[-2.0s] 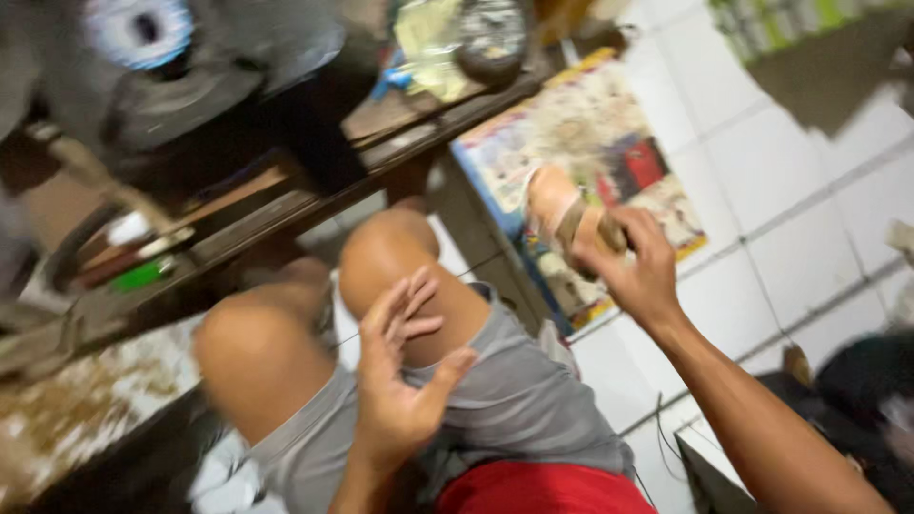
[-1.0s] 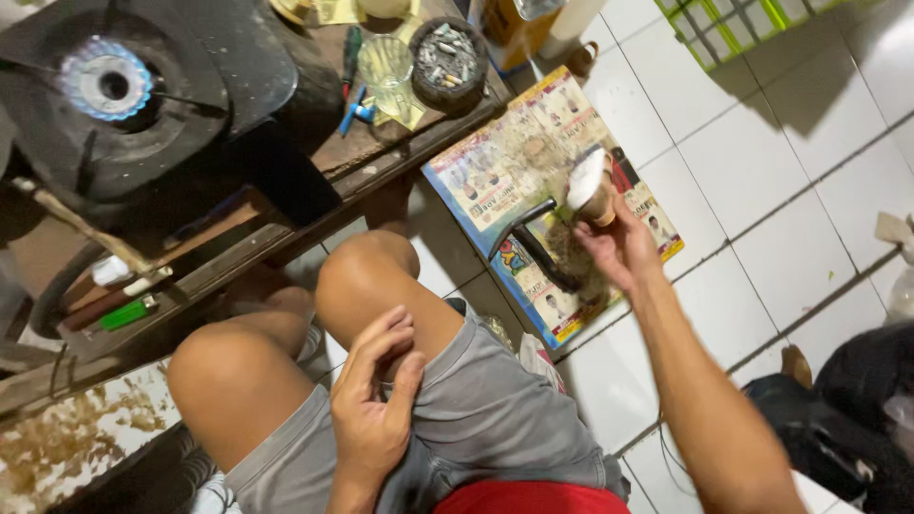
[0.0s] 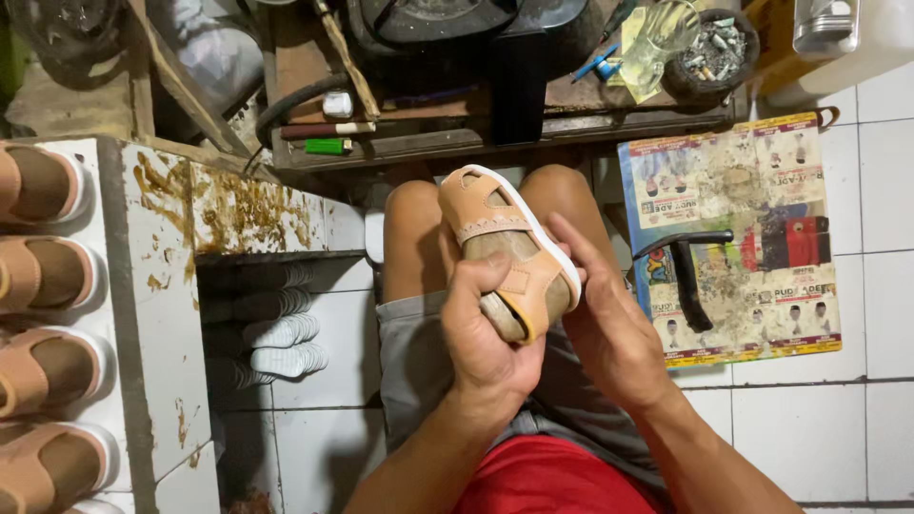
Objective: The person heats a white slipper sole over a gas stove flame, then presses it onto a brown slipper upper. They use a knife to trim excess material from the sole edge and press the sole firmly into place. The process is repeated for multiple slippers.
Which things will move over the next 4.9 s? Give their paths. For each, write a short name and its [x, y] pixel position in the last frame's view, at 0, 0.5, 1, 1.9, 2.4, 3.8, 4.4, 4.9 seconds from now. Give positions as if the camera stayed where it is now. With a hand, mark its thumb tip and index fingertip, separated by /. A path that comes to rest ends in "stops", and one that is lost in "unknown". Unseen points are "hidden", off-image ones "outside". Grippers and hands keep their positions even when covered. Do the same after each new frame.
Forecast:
tan sandal with white sole on a last: [507, 250] [506, 261] [589, 354] [573, 372] [580, 354] [607, 295] [599, 349] [595, 357]
left hand: [490, 263]/[487, 209] [497, 291]/[462, 218] [589, 449]/[558, 294] [597, 429]/[581, 339] [505, 316]/[495, 275] [599, 282]/[638, 245] [615, 376]/[577, 290] [586, 362]/[555, 314]
right hand: [603, 270]/[556, 222] [587, 292]/[551, 240] [589, 426]/[614, 270] [566, 437]/[596, 293] [571, 430]/[593, 333] [651, 344]/[646, 251] [619, 363]/[657, 335] [624, 388]/[646, 355]

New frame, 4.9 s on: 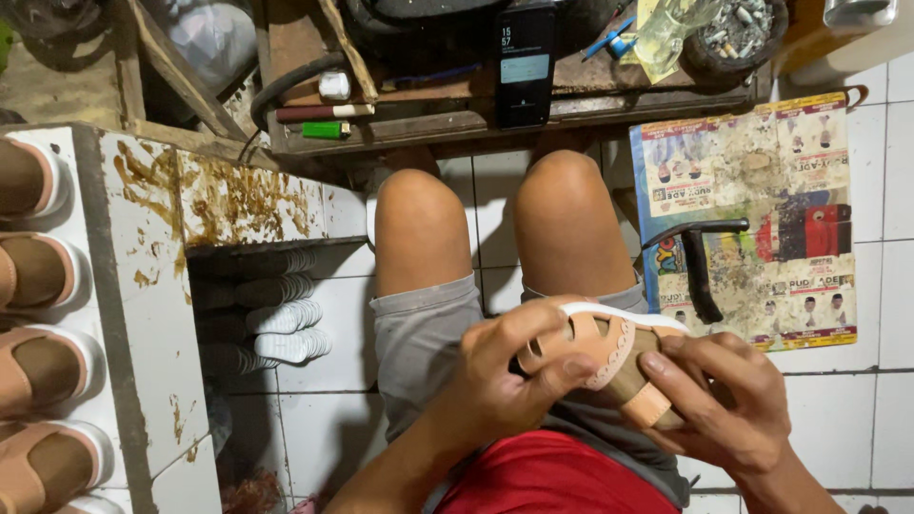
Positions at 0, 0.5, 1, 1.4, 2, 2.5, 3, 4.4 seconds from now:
tan sandal with white sole on a last: [600, 357] [559, 349] [562, 404] [560, 395] [500, 309] [326, 426] outside outside
left hand: [590, 364]/[558, 315] [582, 334]/[556, 276] [588, 382]/[567, 329] [610, 413]/[571, 337] [509, 348]/[437, 257] [324, 458]/[260, 379] outside outside
right hand: [629, 386]/[654, 356] [628, 381]/[639, 341] [628, 364]/[614, 353] [626, 377]/[612, 366] [513, 392]/[511, 289] [456, 314]/[419, 262] [430, 225]/[403, 202] [364, 296]/[328, 243]

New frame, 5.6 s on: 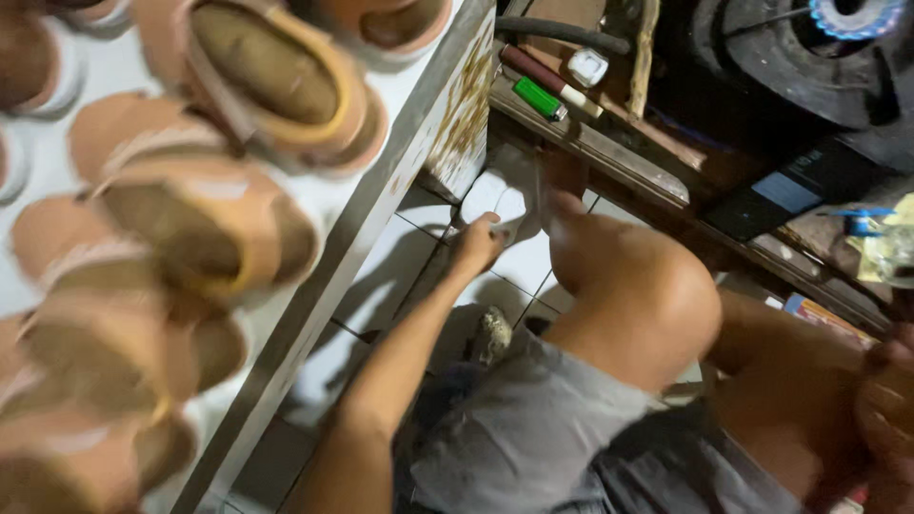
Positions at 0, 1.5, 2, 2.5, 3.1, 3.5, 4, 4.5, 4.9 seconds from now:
tan sandal upper on a last: [888, 407] [822, 270] [811, 268] [797, 253] [802, 253] [808, 255] [831, 275] [913, 49] outside
white slipper sole: [508, 228] outside outside outside outside outside outside outside outside
left hand: [512, 221]/[503, 206] [837, 2]/outside outside [900, 4]/outside outside outside outside outside outside
right hand: outside/[854, 315] [893, 245]/[807, 214] [831, 226]/[789, 203] [841, 220]/[784, 192] [862, 226]/[803, 191] [883, 233]/[807, 201] [913, 258]/[825, 219] outside/[911, 25] outside

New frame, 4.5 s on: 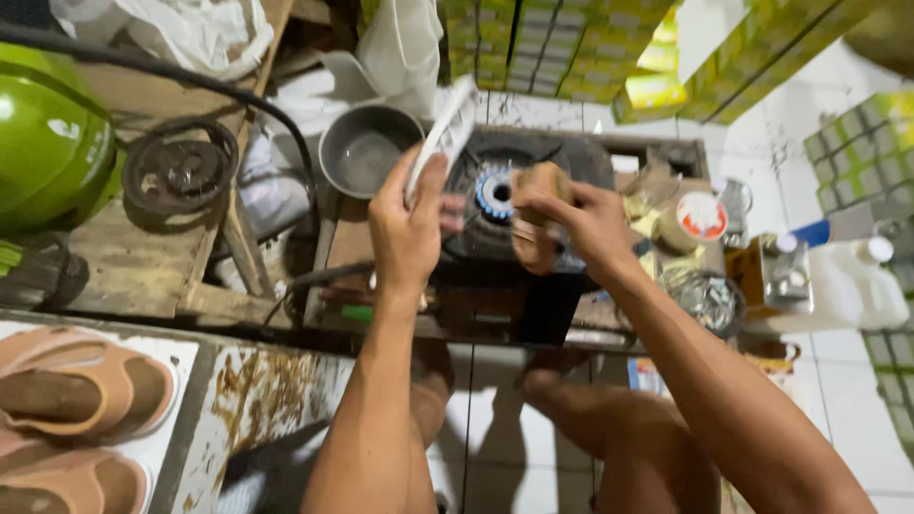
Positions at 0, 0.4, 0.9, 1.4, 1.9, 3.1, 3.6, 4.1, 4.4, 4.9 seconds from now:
tan sandal upper on a last: [538, 217] [481, 174] [487, 177] [563, 287] [568, 268] [502, 167] [646, 335] [614, 467] [571, 507] outside
white slipper sole: [443, 138] [386, 183] [434, 142] [416, 171] [479, 164] [377, 176] [462, 202] [535, 468] [528, 488] [522, 494]
left hand: [446, 174]/[441, 160] [372, 173]/[358, 156] [451, 187]/[415, 132] [422, 176]/[410, 161] [498, 170]/[425, 124] [301, 162]/[353, 128] [400, 168]/[456, 154] [491, 436]/[526, 380] [496, 490]/[521, 416] [496, 509]/[518, 445]
right hand: [537, 198]/[539, 198] [462, 175]/[481, 164] [475, 179]/[493, 175] [579, 268]/[568, 271] [575, 247]/[569, 241] [468, 149]/[496, 148] [702, 320]/[629, 292] [596, 511]/[631, 436] outside/[606, 472] outside/[594, 493]

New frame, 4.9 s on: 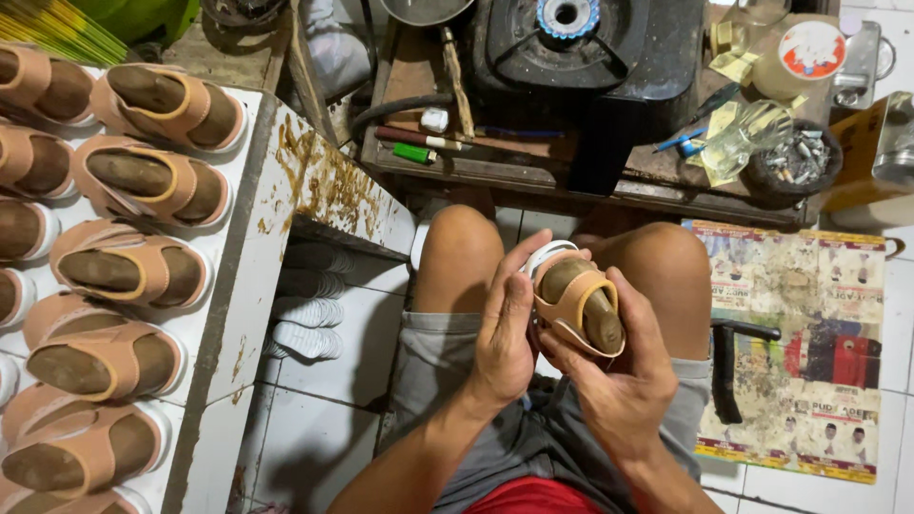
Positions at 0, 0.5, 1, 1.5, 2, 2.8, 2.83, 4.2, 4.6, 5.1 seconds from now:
tan sandal upper on a last: [577, 303] [576, 314] [545, 391] [545, 399] [543, 404] [546, 400] [546, 399] [582, 403] [601, 469] outside
white slipper sole: [544, 271] [543, 277] [524, 336] [520, 347] [518, 352] [520, 350] [519, 350] [539, 374] [595, 392] [622, 474]
left hand: [517, 274]/[547, 236] [516, 283]/[547, 246] [482, 355]/[521, 311] [477, 372]/[519, 327] [476, 380]/[516, 334] [480, 374]/[520, 331] [480, 374]/[520, 331] [507, 411]/[535, 348] [545, 426]/[584, 396] outside/[626, 446]
right hand: [548, 339]/[614, 275] [546, 347]/[610, 282] [509, 412]/[578, 360] [511, 422]/[576, 367] [508, 434]/[574, 372] [514, 427]/[572, 366] [514, 426]/[573, 365] [549, 441]/[607, 367] [622, 483]/[593, 453] outside/[690, 452]

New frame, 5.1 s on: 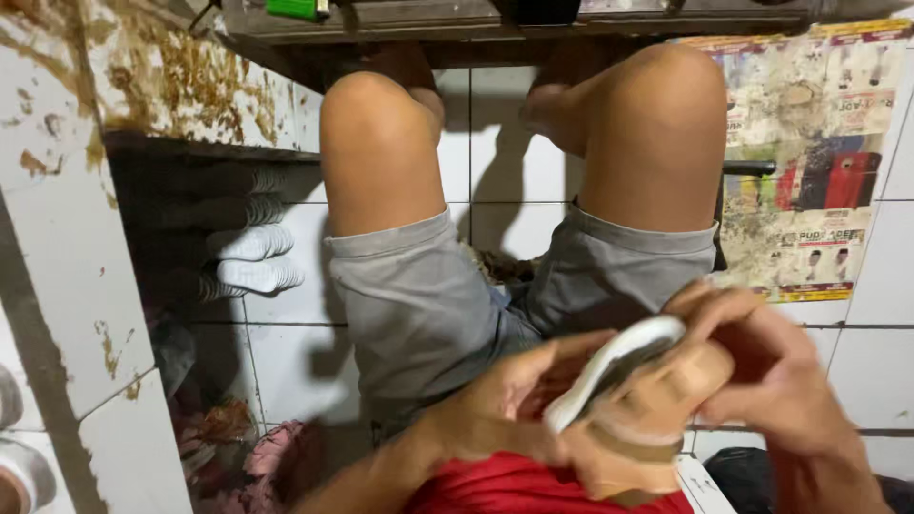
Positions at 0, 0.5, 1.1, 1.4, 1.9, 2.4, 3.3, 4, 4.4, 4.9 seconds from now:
tan sandal upper on a last: [646, 417] [571, 407] [561, 401] [558, 406] [554, 402] [512, 179] [569, 102] [517, 272] [531, 314] [539, 309]
white slipper sole: [611, 371] [551, 342] [546, 334] [547, 340] [547, 337] [561, 202] [556, 132] [555, 253] [565, 265] [577, 271]
left hand: [581, 428]/[613, 339] [515, 345]/[564, 317] [509, 353]/[543, 342] [504, 361]/[538, 370] [547, 395]/[543, 336] [567, 248]/[523, 125] [594, 149]/[591, 71] [444, 212]/[506, 169] [517, 303]/[541, 229] [549, 316]/[552, 234]
right hand: [687, 409]/[686, 333] [601, 404]/[598, 340] [581, 398]/[588, 333] [577, 405]/[582, 344] [573, 399]/[581, 289] [540, 320]/[591, 223] [608, 163]/[638, 102] [531, 353]/[554, 256] [592, 296]/[584, 238] [609, 291]/[599, 244]

